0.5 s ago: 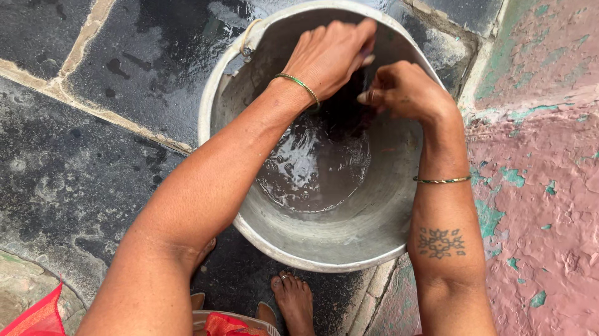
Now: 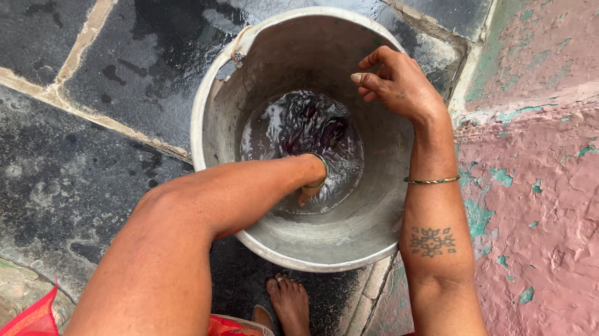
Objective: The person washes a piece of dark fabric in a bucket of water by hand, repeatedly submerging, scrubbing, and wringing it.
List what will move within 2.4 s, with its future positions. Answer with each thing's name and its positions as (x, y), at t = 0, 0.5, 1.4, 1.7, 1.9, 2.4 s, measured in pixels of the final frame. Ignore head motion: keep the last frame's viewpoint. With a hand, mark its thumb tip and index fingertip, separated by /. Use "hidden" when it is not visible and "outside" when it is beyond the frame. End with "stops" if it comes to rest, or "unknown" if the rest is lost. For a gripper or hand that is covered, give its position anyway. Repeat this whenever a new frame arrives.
dark wet fabric: (314, 135) (341, 118) (353, 77) (349, 88) (347, 91) (350, 75)
left hand: (300, 203)/(298, 192) (345, 81)/(348, 81) outside (375, 2)/outside (386, 22)/outside outside
right hand: (354, 77)/(362, 68) (371, 83)/(360, 68) (378, 56)/(377, 45) (349, 61)/(364, 50) (346, 61)/(354, 51) (339, 104)/(337, 83)

